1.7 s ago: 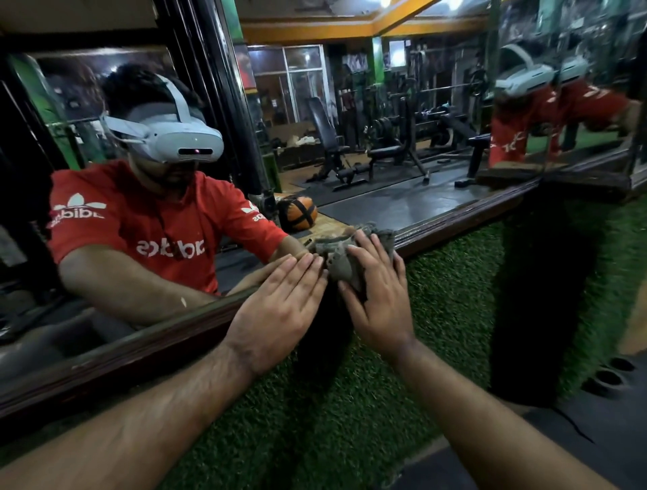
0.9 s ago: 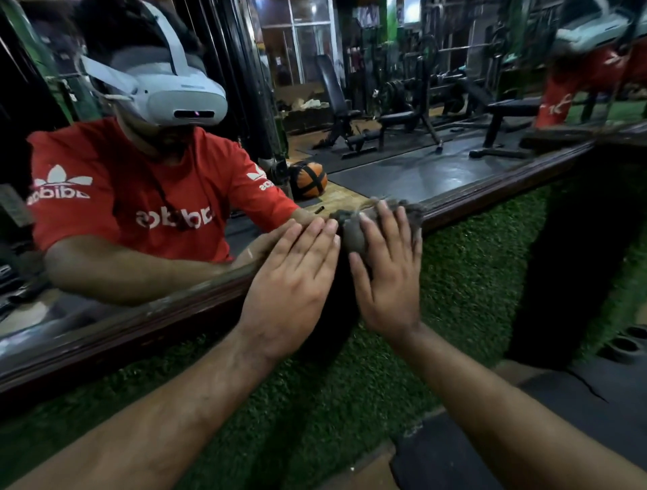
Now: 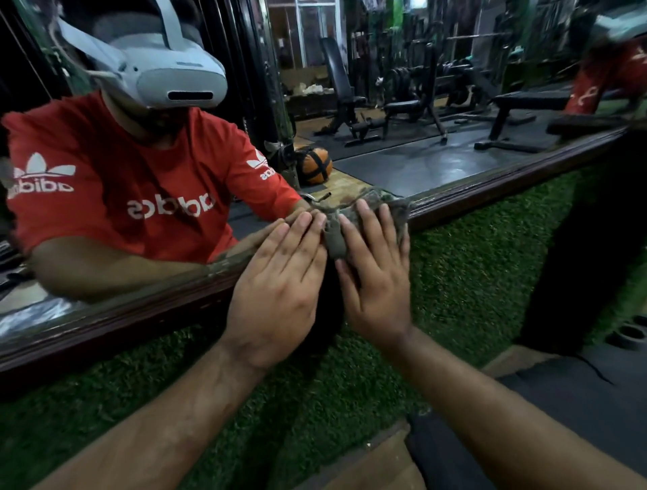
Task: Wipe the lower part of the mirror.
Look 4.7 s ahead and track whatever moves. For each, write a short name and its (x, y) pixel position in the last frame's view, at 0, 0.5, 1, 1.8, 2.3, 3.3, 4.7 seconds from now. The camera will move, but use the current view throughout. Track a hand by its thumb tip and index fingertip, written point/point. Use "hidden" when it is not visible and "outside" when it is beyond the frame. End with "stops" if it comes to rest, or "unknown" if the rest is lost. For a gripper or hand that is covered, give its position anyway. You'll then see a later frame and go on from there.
grey-green cleaning cloth: (366, 227) (362, 235) (303, 258) (236, 277) (187, 299) (173, 301) outside
left hand: (306, 266)/(315, 226) (256, 286)/(259, 233) (177, 307)/(177, 255) (147, 312)/(171, 275) (113, 335)/(111, 292) outside outside
right hand: (341, 253)/(343, 213) (334, 247)/(345, 210) (285, 275)/(295, 227) (216, 303)/(229, 254) (166, 338)/(167, 284) (138, 322)/(152, 268) outside

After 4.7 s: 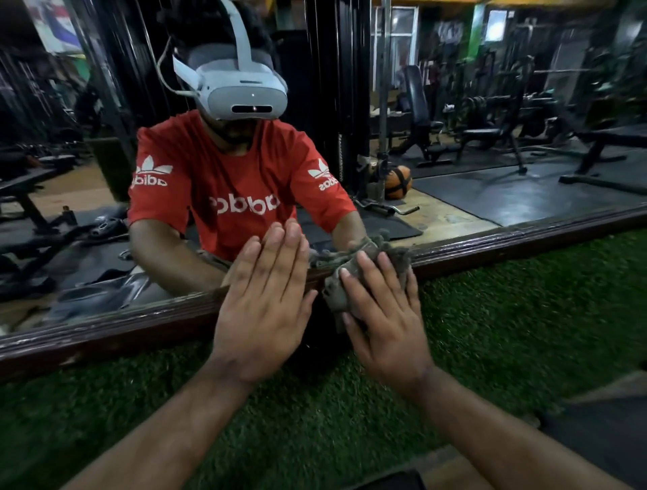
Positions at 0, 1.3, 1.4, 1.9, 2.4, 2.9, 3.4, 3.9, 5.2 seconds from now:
grey-green cleaning cloth: (366, 279) (182, 314) (209, 307) (165, 322) (145, 319) (116, 320) (36, 349) outside outside
left hand: (308, 284)/(296, 235) (120, 335)/(100, 284) (126, 333)/(104, 284) (70, 350)/(20, 296) (9, 361)/outside (3, 371)/outside outside outside outside
right hand: (346, 310)/(344, 267) (165, 344)/(163, 298) (188, 335)/(197, 287) (145, 361)/(140, 310) (120, 358)/(112, 304) (90, 350)/(97, 296) (16, 388)/(11, 330) outside outside

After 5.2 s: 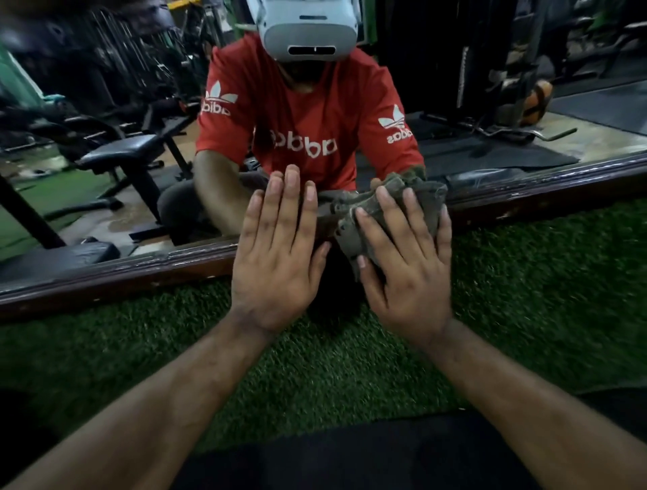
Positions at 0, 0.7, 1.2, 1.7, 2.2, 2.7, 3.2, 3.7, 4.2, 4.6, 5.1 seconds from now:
grey-green cleaning cloth: (389, 222) (346, 229) (259, 251) (199, 263) (188, 262) (127, 266) (102, 277) (25, 284) outside outside outside
left hand: (324, 234)/(304, 182) (236, 252)/(199, 203) (183, 269)/(156, 222) (143, 280)/(120, 232) (142, 277)/(128, 231) (92, 289)/(70, 237) (10, 313)/outside outside outside outside outside
right hand: (366, 248)/(369, 203) (317, 245)/(328, 196) (245, 275)/(245, 227) (182, 281)/(192, 238) (173, 281)/(182, 237) (111, 295)/(101, 258) (77, 299)/(85, 252) (17, 307)/(0, 264) outside outside outside

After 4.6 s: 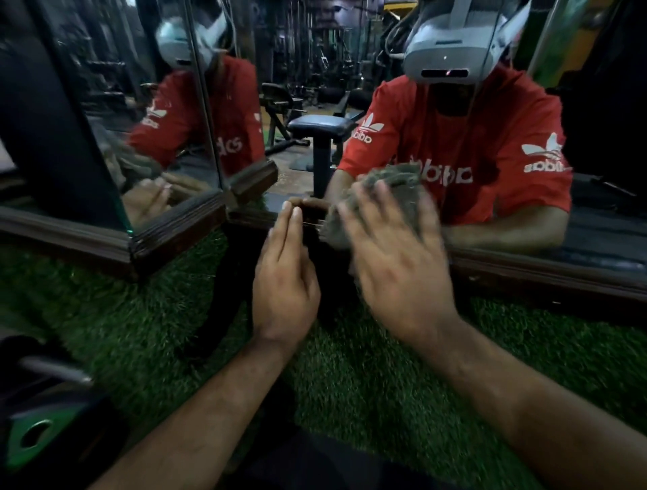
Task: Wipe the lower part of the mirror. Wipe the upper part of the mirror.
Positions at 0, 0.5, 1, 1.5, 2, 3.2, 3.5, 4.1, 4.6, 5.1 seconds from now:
grey-green cleaning cloth: (374, 214) (396, 240) (366, 227) (392, 230) (364, 216) (306, 208) (259, 188) (327, 213) hidden hidden
left hand: (300, 252)/(295, 209) (338, 273)/(341, 218) (284, 258)/(287, 213) (325, 259)/(335, 220) (294, 247)/(296, 210) (216, 231)/(211, 181) (212, 230)/(214, 180) (222, 223)/(220, 175) unknown
right hand: (365, 247)/(355, 196) (394, 271)/(360, 236) (344, 256)/(329, 212) (376, 275)/(343, 243) (345, 271)/(325, 222) (297, 240)/(286, 193) (242, 228)/(229, 186) (318, 240)/(297, 208) unknown

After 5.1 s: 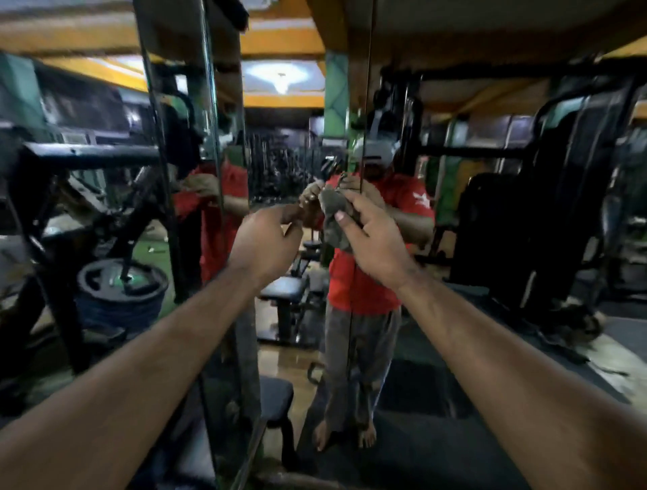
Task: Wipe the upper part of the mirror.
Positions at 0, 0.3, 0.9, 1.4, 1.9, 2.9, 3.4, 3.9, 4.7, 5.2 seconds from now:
grey-green cleaning cloth: (339, 215) (334, 87) outside outside outside outside outside outside outside outside
left hand: (296, 220)/(303, 211) (290, 105)/(300, 116) outside outside outside outside outside outside outside outside
right hand: (337, 212)/(335, 190) (338, 85)/(337, 52) outside outside outside outside outside outside outside outside

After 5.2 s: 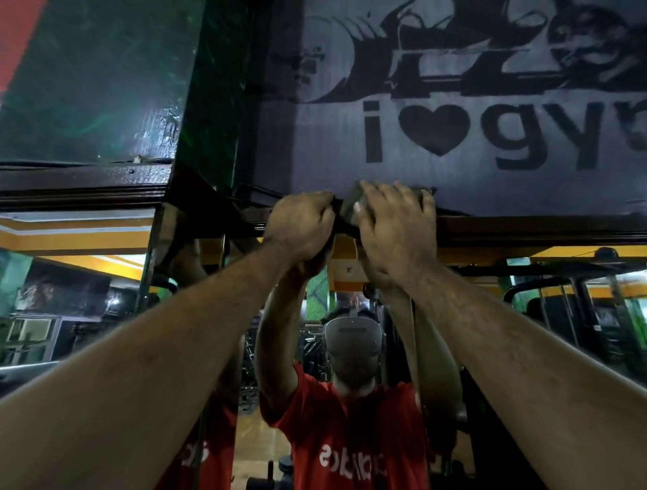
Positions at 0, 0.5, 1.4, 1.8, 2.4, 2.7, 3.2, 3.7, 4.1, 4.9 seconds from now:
grey-green cleaning cloth: (379, 205) (408, 213) (451, 222) (458, 225) (479, 224) (488, 225) (500, 227) (556, 223) (562, 227) (605, 220)
left hand: (330, 205)/(331, 204) (372, 215)/(374, 197) (408, 215)/(407, 200) (413, 209)/(406, 207) (412, 208)/(406, 210) (431, 219)/(428, 213) (473, 231)/(461, 232) (485, 219)/(478, 216) (525, 222)/(504, 222) (537, 212)/(516, 216)
right hand: (359, 204)/(366, 183) (390, 213)/(396, 192) (428, 225)/(432, 210) (434, 222)/(438, 202) (461, 212)/(467, 196) (473, 211)/(472, 205) (477, 222)/(478, 211) (535, 212)/(527, 206) (556, 208)/(542, 210) (582, 209)/(583, 211)

